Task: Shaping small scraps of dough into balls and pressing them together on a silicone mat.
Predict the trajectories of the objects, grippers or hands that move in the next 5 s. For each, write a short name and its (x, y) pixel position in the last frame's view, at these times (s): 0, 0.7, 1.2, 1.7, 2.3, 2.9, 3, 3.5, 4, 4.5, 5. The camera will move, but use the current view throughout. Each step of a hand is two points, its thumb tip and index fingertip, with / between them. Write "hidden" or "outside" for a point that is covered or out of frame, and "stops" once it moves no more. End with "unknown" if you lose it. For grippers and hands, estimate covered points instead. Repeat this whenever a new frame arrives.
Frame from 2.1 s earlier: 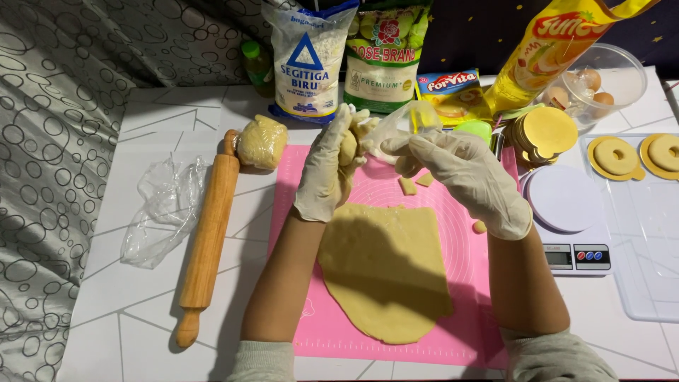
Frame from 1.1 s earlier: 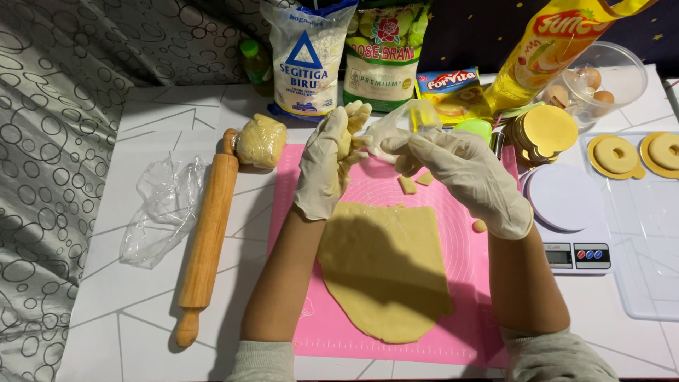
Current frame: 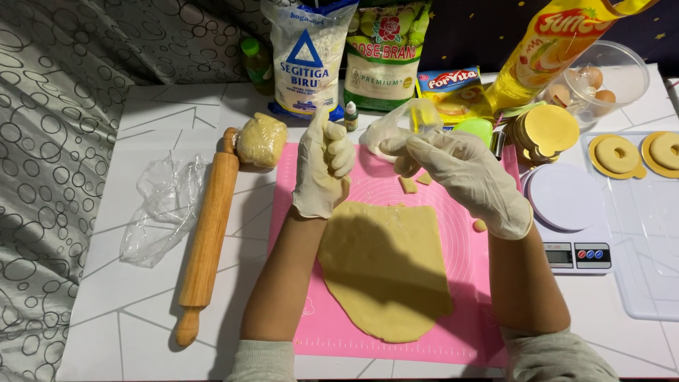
small ball of dough: hidden (403, 130) (462, 127) (458, 132) (419, 141) (451, 139) (428, 139) (441, 138) (404, 137) (371, 136) (344, 138)
left hand: (316, 106)/(336, 131) (374, 130)/(376, 114) (367, 127)/(378, 113) (366, 128)/(376, 115) (376, 126)/(375, 114) (365, 131)/(372, 142) (363, 127)/(373, 145) (359, 125)/(371, 141) (358, 124)/(370, 139) (364, 96)/(378, 103) (327, 108)/(340, 125)
right hand: (400, 139)/(394, 156) (387, 143)/(392, 124) (467, 83)/(451, 110) (461, 84)/(442, 106) (432, 105)/(409, 104) (443, 91)/(433, 128) (427, 99)/(411, 104) (444, 91)/(424, 116) (430, 98)/(414, 108) (379, 158)/(371, 109) (433, 125)/(416, 92)

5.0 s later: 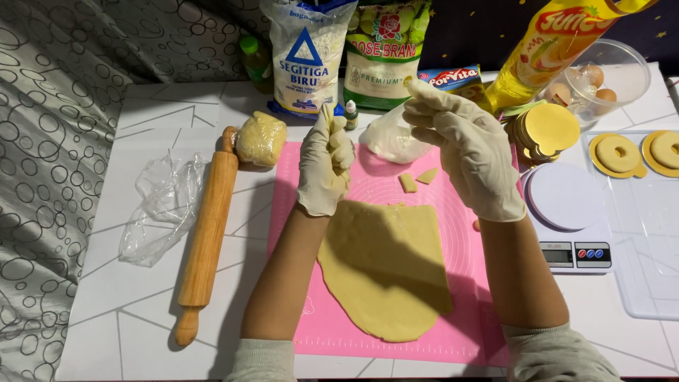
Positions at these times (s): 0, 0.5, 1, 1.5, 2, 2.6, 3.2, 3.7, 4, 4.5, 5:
small ball of dough: (345, 136) (321, 138) (332, 143) (320, 144) (339, 139) (363, 131) (426, 132) (431, 134) (430, 137) (412, 135) (431, 140)
left hand: (327, 106)/(340, 124) (300, 107)/(335, 109) (316, 108)/(336, 116) (308, 113)/(328, 120) (312, 107)/(326, 132) (349, 112)/(366, 100) (364, 117)/(380, 111) stops
right hand: (435, 123)/(417, 90) (434, 123)/(417, 97) (435, 126)/(416, 101) (436, 129)/(416, 105) (435, 129)/(414, 104) (380, 148)/(379, 118) (441, 89)/(396, 118) (430, 93)/(417, 114) (425, 98)/(416, 116) (402, 113)/(401, 109) (435, 98)/(408, 137)

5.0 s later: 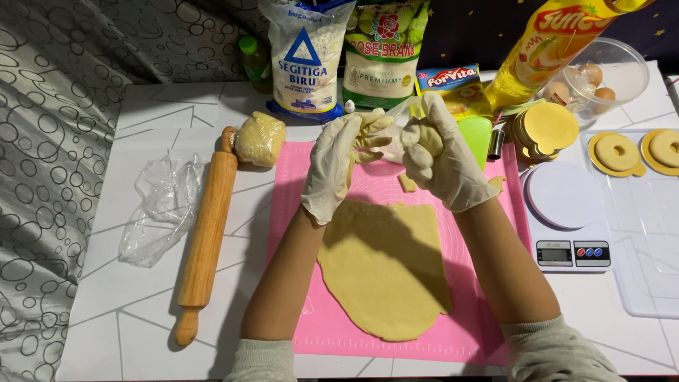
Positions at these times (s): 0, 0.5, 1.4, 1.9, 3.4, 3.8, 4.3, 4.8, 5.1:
small ball of dough: (430, 140) (398, 130) (352, 137) (332, 140) (354, 143) (370, 163) (384, 204) (403, 217) (399, 221)
left hand: (358, 119)/(377, 113) (359, 113)/(377, 109) (330, 109)/(342, 137) (317, 108)/(344, 112) (329, 116)/(357, 107) (335, 123)/(366, 103) (363, 172)/(358, 138) (385, 163)/(375, 135) (369, 174)/(361, 138)
right hand: (433, 98)/(406, 137) (408, 115)/(384, 104) (427, 117)/(406, 93) (433, 116)/(412, 93) (387, 130)/(374, 125) (361, 173)/(357, 143) (412, 199)/(389, 155) (402, 208)/(389, 165) (412, 202)/(402, 163)

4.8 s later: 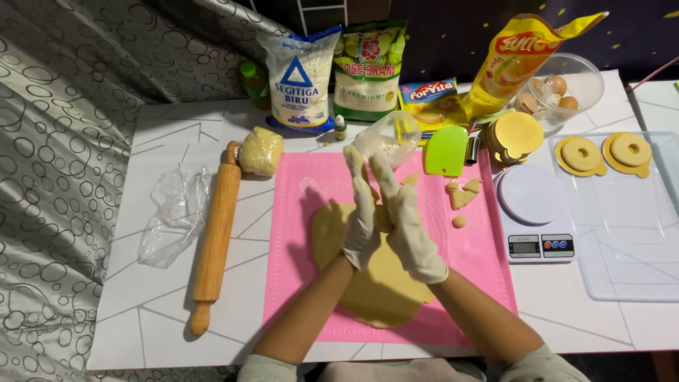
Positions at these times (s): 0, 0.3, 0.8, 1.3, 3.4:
left hand: (366, 172)/(358, 148) (353, 182)/(347, 151) (389, 191)/(363, 154) (375, 198)/(351, 159) (359, 186)/(354, 156)
right hand: (378, 210)/(370, 173) (387, 204)/(381, 171) (407, 194)/(381, 171) (405, 198)/(386, 168) (426, 163)/(392, 136)

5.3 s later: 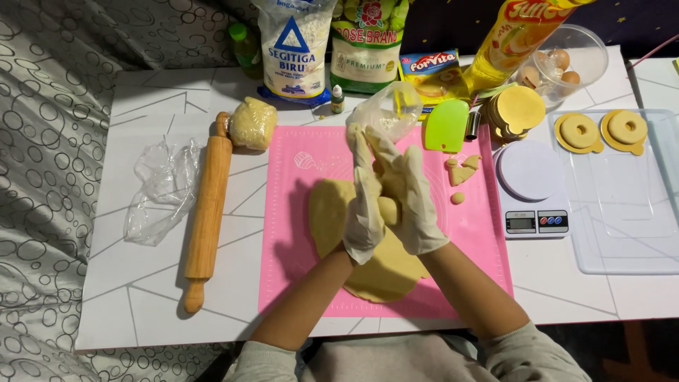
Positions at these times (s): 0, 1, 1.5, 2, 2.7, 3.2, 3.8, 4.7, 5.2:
small ball of dough: (388, 210) (401, 191) (381, 196) (365, 199) (344, 195) (341, 203) (350, 200) stops
left hand: (351, 165)/(350, 130) (355, 168)/(354, 163) (369, 164)/(371, 170) (375, 175)/(372, 169) (345, 158)/(366, 143) (352, 162)/(380, 146) (346, 164)/(363, 160) (377, 191)/(361, 171) (351, 160)/(366, 170)
right hand: (403, 151)/(367, 146) (407, 141)/(369, 140) (389, 164)/(376, 145) (371, 161)/(373, 141) (344, 238)/(351, 188) (352, 229)/(349, 189) (387, 198)/(376, 170) (396, 199)/(368, 180) (353, 229)/(359, 184)

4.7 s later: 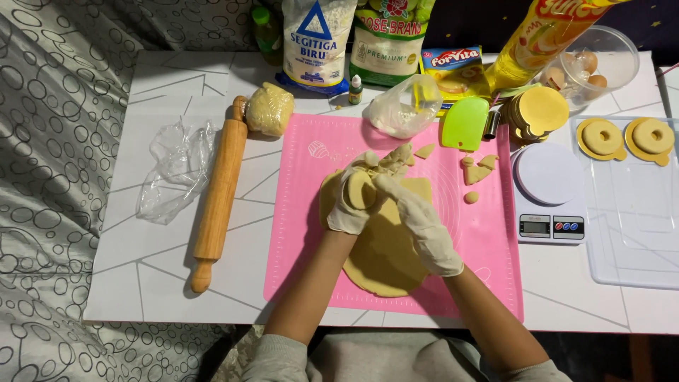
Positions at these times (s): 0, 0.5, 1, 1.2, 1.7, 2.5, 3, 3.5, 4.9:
small ball of dough: (361, 190) (362, 187) (363, 188) (367, 189) (360, 191) (364, 189) (376, 192) (367, 198) (362, 200)
left hand: (392, 185)/(377, 164) (366, 153)/(381, 164) (363, 148)/(378, 158) (361, 150)/(376, 160) (331, 180)/(346, 186) (318, 185)/(335, 188) (316, 185)/(334, 187) (339, 164)/(359, 165) (337, 149)/(378, 146)
right hand: (412, 193)/(385, 172) (366, 221)/(375, 176) (362, 224)/(362, 197) (368, 221)/(370, 192) (358, 232)/(367, 195) (363, 220)/(365, 191) (360, 213)/(377, 183) (362, 219)/(359, 199) (372, 216)/(367, 188)

